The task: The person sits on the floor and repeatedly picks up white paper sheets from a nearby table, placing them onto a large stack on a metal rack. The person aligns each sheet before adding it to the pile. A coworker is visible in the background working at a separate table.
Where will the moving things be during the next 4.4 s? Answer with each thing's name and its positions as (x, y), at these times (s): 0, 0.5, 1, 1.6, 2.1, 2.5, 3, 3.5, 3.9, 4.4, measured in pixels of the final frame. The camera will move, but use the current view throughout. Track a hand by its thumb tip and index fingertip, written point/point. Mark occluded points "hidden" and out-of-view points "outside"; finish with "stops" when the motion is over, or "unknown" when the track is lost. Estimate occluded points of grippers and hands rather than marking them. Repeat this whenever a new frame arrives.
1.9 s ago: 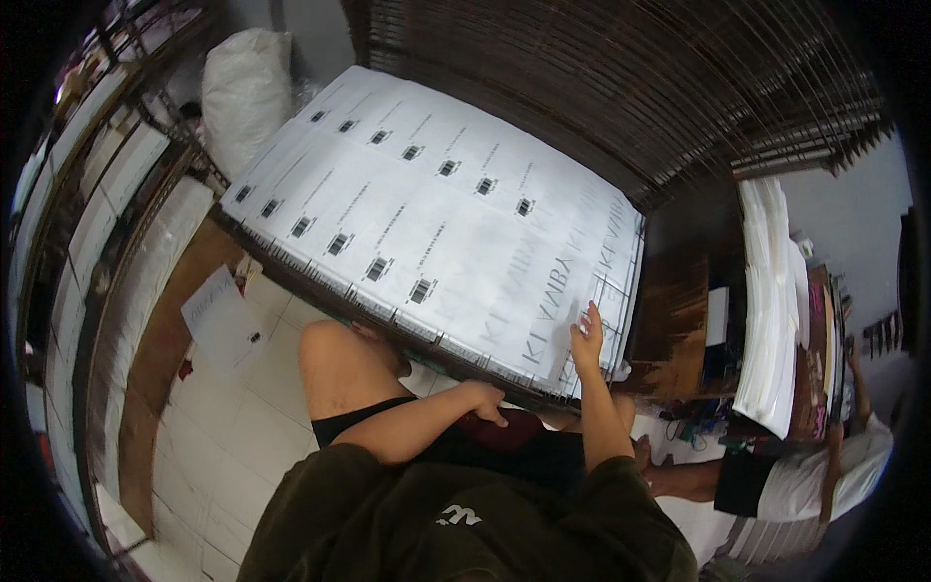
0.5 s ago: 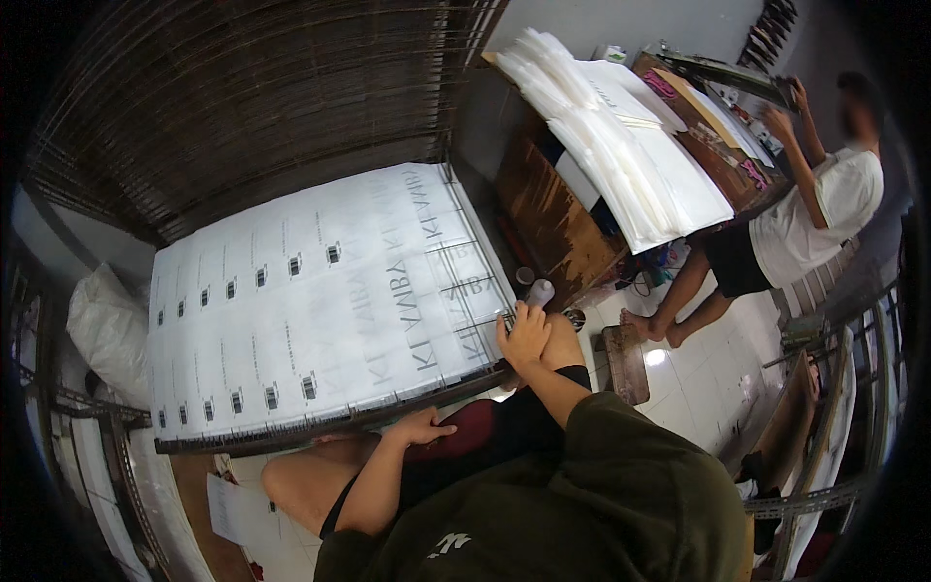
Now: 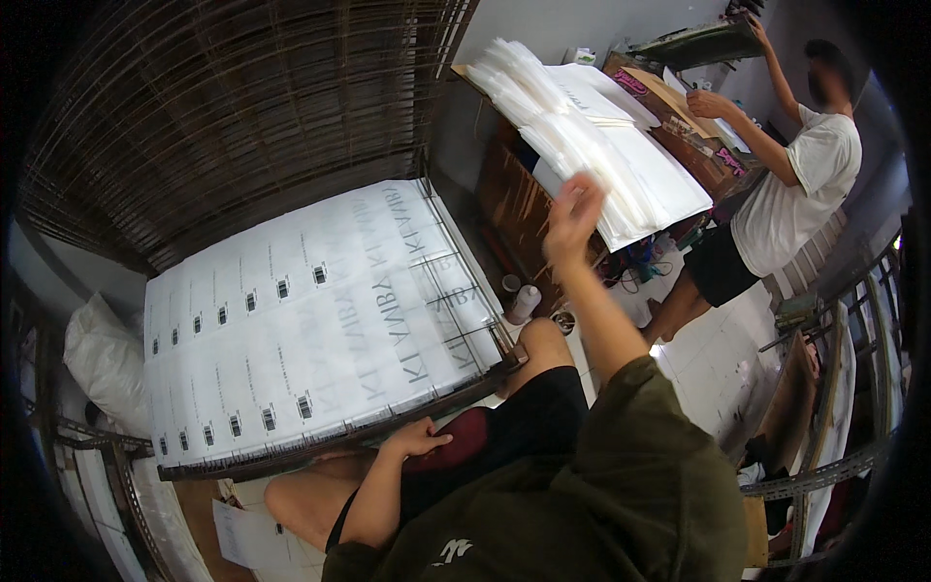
white sheet printed KLAMBY: hidden (669, 128) (604, 90) (371, 304) (393, 319) (402, 325) (399, 327) (403, 327) (403, 326) (397, 332)
left hand: (453, 437)/(432, 435) (451, 434)/(431, 432) (463, 438)/(443, 433) (462, 437)/(453, 410) (464, 434)/(443, 432) (466, 435)/(447, 428) (466, 435)/(447, 427) (465, 438)/(445, 430) (461, 440)/(443, 438) (462, 471)/(455, 452)
right hand: (570, 193)/(580, 184) (680, 115)/(660, 132) (559, 67)/(579, 38) (387, 109)/(340, 84) (486, 270)/(464, 238) (485, 299)/(470, 274) (479, 294)/(465, 270) (481, 296)/(468, 271) (484, 297)/(474, 277) (499, 328)/(504, 310)

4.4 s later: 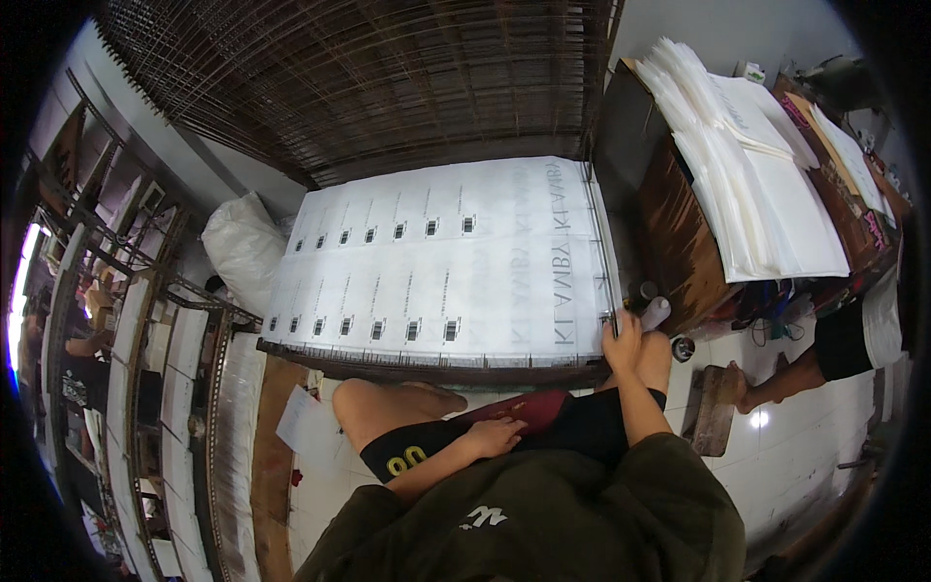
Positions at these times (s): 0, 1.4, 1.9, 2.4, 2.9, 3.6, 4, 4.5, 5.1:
white sheet printed KLAMBY: hidden hidden hidden hidden (850, 156) (850, 156) (850, 156) (776, 141) (500, 226)
left hand: (518, 442)/(523, 424) (545, 425)/(528, 425) (544, 425)/(526, 425) (540, 428)/(525, 425) (530, 429)/(516, 424) (523, 429)/(510, 427) (527, 426)/(514, 423) (548, 417)/(547, 402) (356, 203)/(386, 187)
right hand: (611, 326)/(621, 310) (619, 310)/(629, 300) (617, 311)/(628, 303) (615, 316)/(626, 307) (606, 326)/(610, 314) (763, 258)/(765, 228) (869, 215)/(855, 222) (794, 138)/(801, 123) (591, 145)/(583, 115)

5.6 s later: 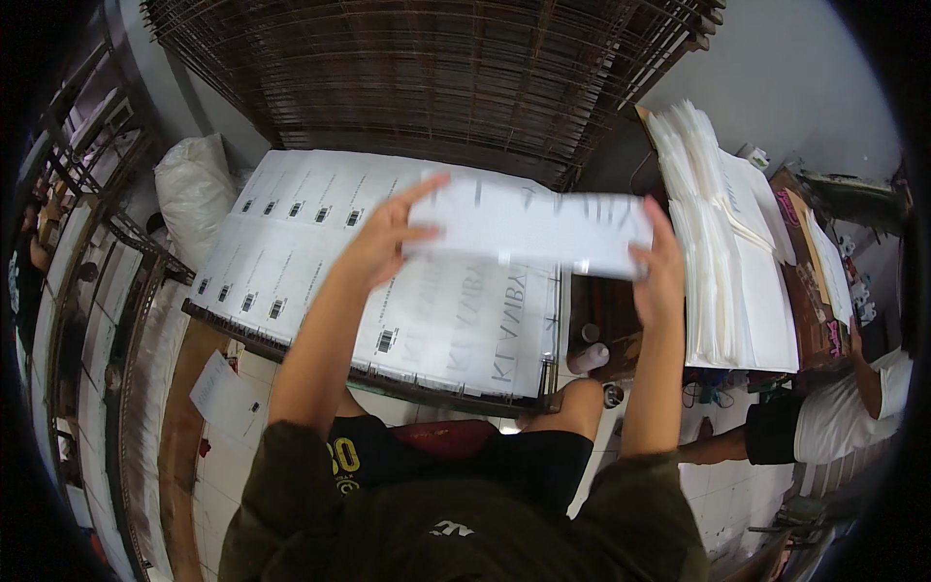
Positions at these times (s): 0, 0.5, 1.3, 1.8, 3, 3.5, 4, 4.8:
white sheet printed KLAMBY: (527, 226) (515, 246) (515, 239) (514, 235) (521, 195) stops
white sheet printed KLAMBY: hidden hidden hidden hidden (839, 262) (783, 236) (557, 268) (512, 287)
left hand: (442, 231)/(444, 180) (459, 284)/(452, 267) (459, 285)/(457, 270) (457, 281)/(453, 269) (462, 417)/(464, 397) (484, 423)/(490, 395) (337, 172)/(417, 184) (443, 323)/(442, 299)
right hand: (629, 248)/(642, 202) (565, 301)/(570, 286) (567, 298)/(573, 288) (566, 293)/(573, 283) (843, 329)/(821, 333) (808, 252)/(805, 235) (681, 314)/(670, 228) (584, 343)/(594, 309)

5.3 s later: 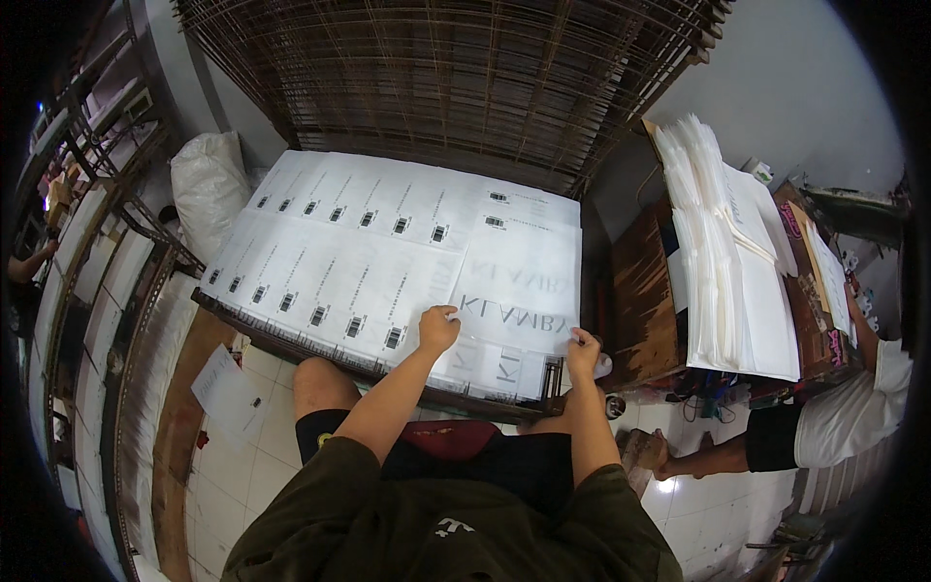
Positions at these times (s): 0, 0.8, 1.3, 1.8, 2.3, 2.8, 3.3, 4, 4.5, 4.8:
metal wire grid tray: hidden (457, 57) (442, 55) (400, 251) (393, 261) (397, 268) stops
left hand: (456, 321)/(454, 310) (465, 363)/(456, 333) (459, 442)/(457, 419) (468, 443)/(464, 420) (465, 446)/(461, 423) (463, 452)/(460, 429) (456, 454)/(455, 429) (451, 454)/(450, 430) stops
right hand: (572, 341)/(574, 330) (589, 292)/(599, 277) (609, 26)/(626, 4) (549, 350)/(568, 351) (536, 383)/(543, 377) (695, 346)/(727, 345) (684, 351)/(714, 347) (680, 361)/(709, 351) (679, 362)/(720, 357) (764, 342)/(788, 343)

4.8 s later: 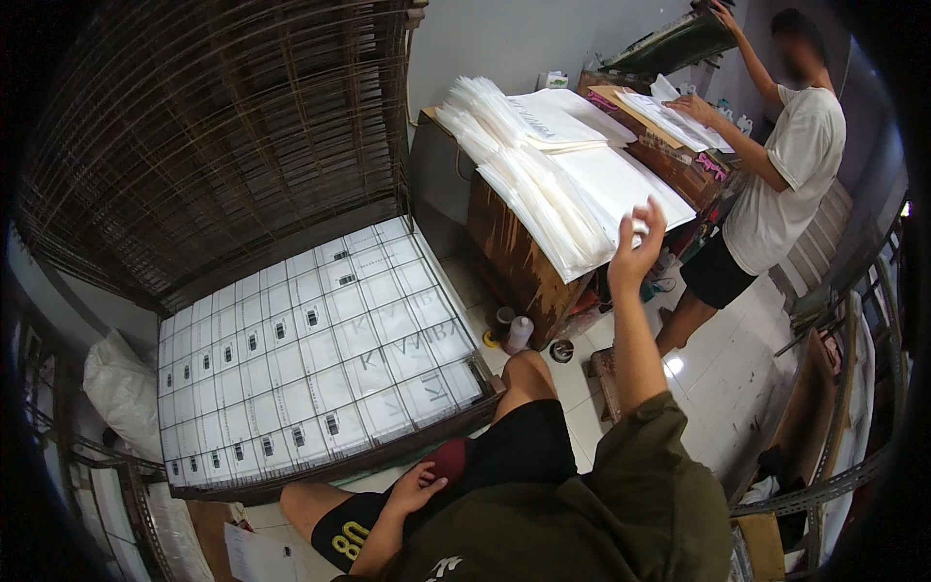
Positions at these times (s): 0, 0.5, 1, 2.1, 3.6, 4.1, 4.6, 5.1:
white sheet printed KLAMBY: (675, 119) (675, 119) (503, 102) (137, 378) (196, 337) stops
left hand: (446, 482)/(432, 464) (443, 477)/(429, 460) (468, 469)/(453, 449) (499, 450)/(495, 428) (477, 442)/(480, 416) (479, 445)/(473, 429) (471, 466)/(462, 453) (451, 461)/(444, 457)
right hand: (625, 215)/(651, 200) (618, 114)/(618, 136) (502, 56)/(534, 32) (174, 301)/(169, 286) (241, 312)/(244, 290) (302, 331)/(287, 313) (477, 330)/(471, 309) (511, 382)/(511, 369)

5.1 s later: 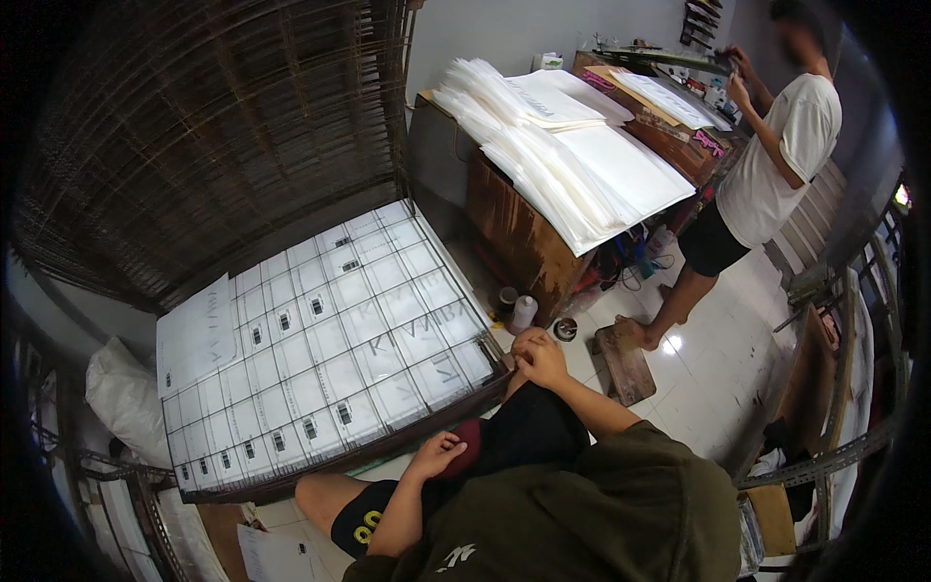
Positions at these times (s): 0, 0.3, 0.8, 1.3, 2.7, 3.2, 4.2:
white sheet printed KLAMBY: (666, 99) (666, 99) (666, 99) (607, 127) (162, 364) (218, 335) (214, 334)
left hand: (464, 446)/(456, 442) (457, 443)/(453, 440) (448, 439)/(440, 437) (450, 437)/(432, 448) (452, 424)/(447, 440) stops
right hand: (520, 361)/(519, 348) (522, 327)/(520, 312) (627, 105)/(634, 117) (600, 103)/(607, 110) (205, 282)/(192, 266) (261, 311)/(261, 288) (273, 317)/(267, 293)

